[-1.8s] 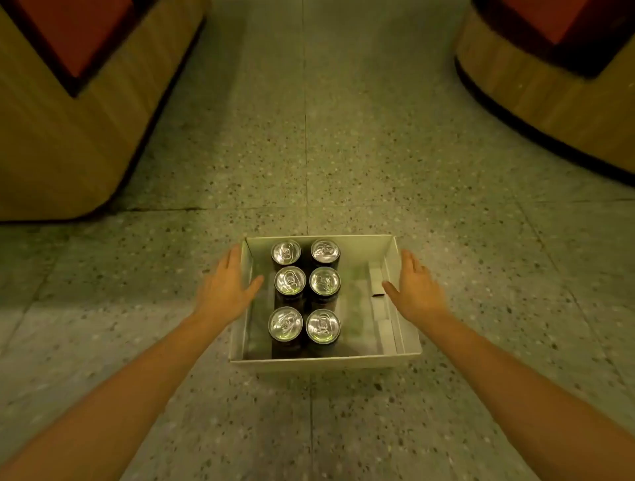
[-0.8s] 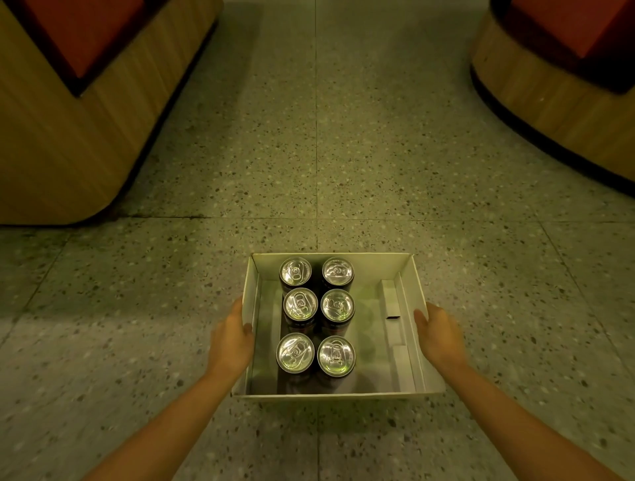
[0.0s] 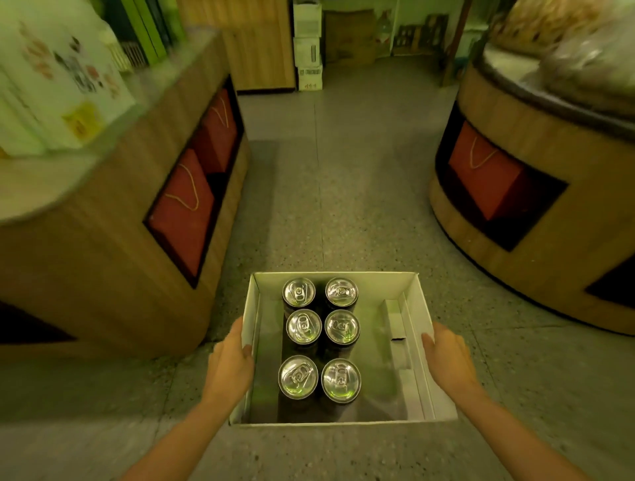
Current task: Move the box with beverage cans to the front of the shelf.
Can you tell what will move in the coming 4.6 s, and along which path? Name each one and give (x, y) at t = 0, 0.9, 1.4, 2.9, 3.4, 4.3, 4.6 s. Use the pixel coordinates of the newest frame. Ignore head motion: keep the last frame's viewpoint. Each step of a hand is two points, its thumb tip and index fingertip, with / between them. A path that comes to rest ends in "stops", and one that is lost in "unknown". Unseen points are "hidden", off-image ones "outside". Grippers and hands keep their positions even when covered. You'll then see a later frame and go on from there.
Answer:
white cardboard box: (339, 349) outside outside outside outside outside outside
left hand: (249, 343)/(246, 311) outside outside outside outside outside outside
right hand: (427, 331)/(423, 332) outside outside outside outside outside outside

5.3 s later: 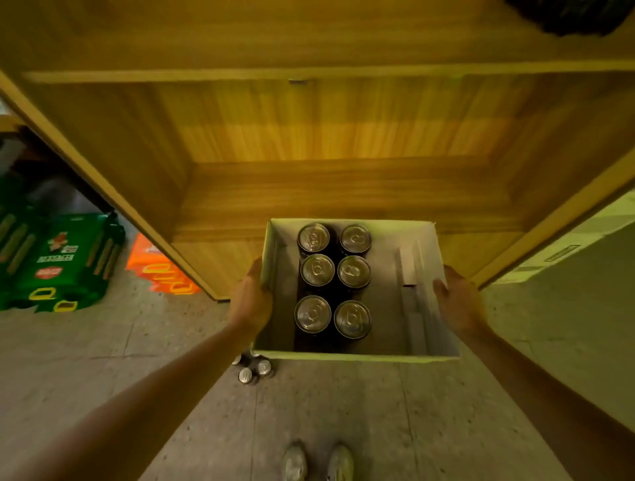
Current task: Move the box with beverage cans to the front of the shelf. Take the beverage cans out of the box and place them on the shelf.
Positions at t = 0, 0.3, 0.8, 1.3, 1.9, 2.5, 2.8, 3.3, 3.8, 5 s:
white cardboard box: (355, 291) (339, 327) (335, 341) stops
black Pepsi can: (315, 241) (315, 241) (315, 241) (315, 241) (315, 241) (315, 241) (313, 322) (312, 323) (312, 307) outside
black Pepsi can: (354, 242) (354, 242) (354, 242) (354, 242) (354, 242) (354, 242) (326, 325) (325, 327) (332, 309) outside
left hand: (262, 287)/(262, 255) (275, 318)/(273, 299) (290, 339)/(288, 327) (294, 344)/(291, 331) (298, 340)/(291, 325) (309, 330)/(310, 314) (316, 331)/(312, 315) (320, 330)/(313, 315) (320, 309)/(315, 294) outside
right hand: (433, 281)/(435, 266) (395, 316)/(396, 306) (367, 334)/(369, 327) (361, 337)/(363, 331) (359, 335)/(366, 325) (331, 330)/(329, 316) (324, 333)/(326, 314) (323, 330)/(326, 315) (330, 309)/(334, 294) outside

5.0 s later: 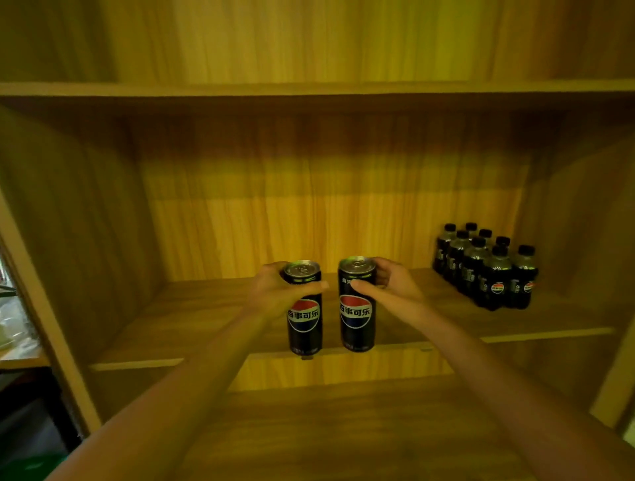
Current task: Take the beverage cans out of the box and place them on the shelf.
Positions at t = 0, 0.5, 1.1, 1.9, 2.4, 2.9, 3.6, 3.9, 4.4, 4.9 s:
black Pepsi can: (304, 308) (297, 288) (295, 286) (295, 289) (277, 275) (279, 272) (277, 273) (277, 273) hidden hidden
black Pepsi can: (357, 304) (332, 282) (322, 285) (321, 284) (303, 272) (301, 271) (299, 271) (299, 271) hidden hidden
left hand: (327, 284)/(309, 271) (315, 273)/(300, 262) (311, 273)/(297, 262) (305, 306)/(290, 290) (286, 289)/(275, 278) (286, 288)/(275, 277) (280, 297)/(259, 267) (287, 389)/(261, 344) outside outside
right hand: (348, 284)/(354, 260) (325, 271)/(328, 255) (319, 274)/(321, 260) (306, 303)/(319, 290) (290, 288)/(301, 278) (288, 289)/(302, 279) (298, 293)/(311, 262) (316, 376)/(330, 330) outside outside

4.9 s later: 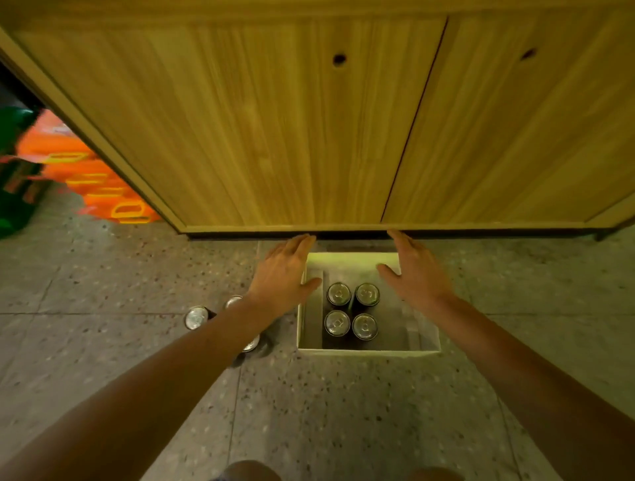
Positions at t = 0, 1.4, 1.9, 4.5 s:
black Pepsi can: (366, 297) (365, 296) (370, 283) hidden
left hand: (320, 277)/(312, 233) (346, 310)/(339, 281) (344, 291)/(336, 262) unknown
right hand: (376, 264)/(389, 228) (359, 311)/(365, 284) (366, 286)/(376, 258) unknown

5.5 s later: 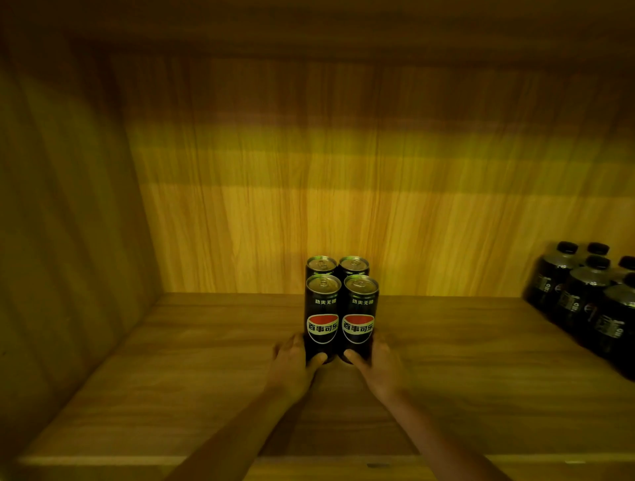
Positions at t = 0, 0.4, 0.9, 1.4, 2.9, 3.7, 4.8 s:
black Pepsi can: (322, 319) (321, 316) (319, 289) stops
black Pepsi can: (358, 319) (357, 316) (355, 290) stops
left hand: (323, 347)/(307, 326) (323, 346)/(302, 320) (307, 368)/(271, 307) outside outside outside outside
right hand: (342, 348)/(361, 328) (338, 347)/(360, 324) (359, 368)/(387, 318) outside outside outside outside

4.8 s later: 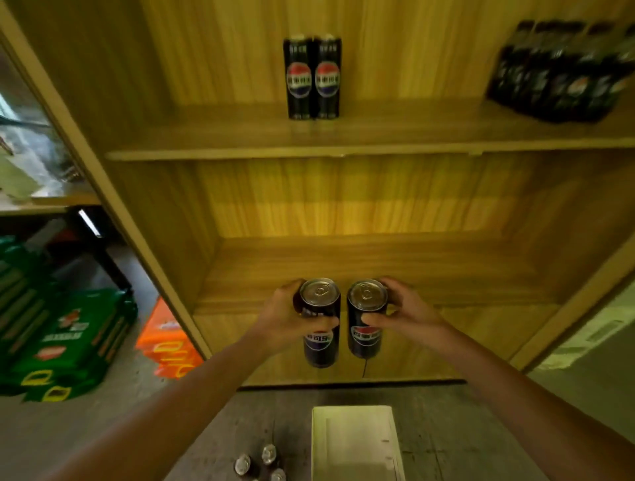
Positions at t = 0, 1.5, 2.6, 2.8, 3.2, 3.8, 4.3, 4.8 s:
black Pepsi can: (320, 322) (297, 79) (300, 103) stops
black Pepsi can: (366, 318) (329, 80) (333, 102) stops
left hand: (335, 319)/(326, 287) (310, 66)/(282, 56) (308, 126)/(295, 114) (308, 127)/(293, 117) (309, 127)/(290, 119) (271, 91)/(241, 59) (238, 137)/(204, 81) (202, 296)/(176, 248)
right hand: (357, 314)/(362, 278) (323, 56)/(327, 48) (317, 122)/(333, 111) (318, 123)/(334, 114) (317, 124)/(334, 115) (317, 77)/(341, 40) (283, 128)/(306, 69) (237, 296)/(254, 245)

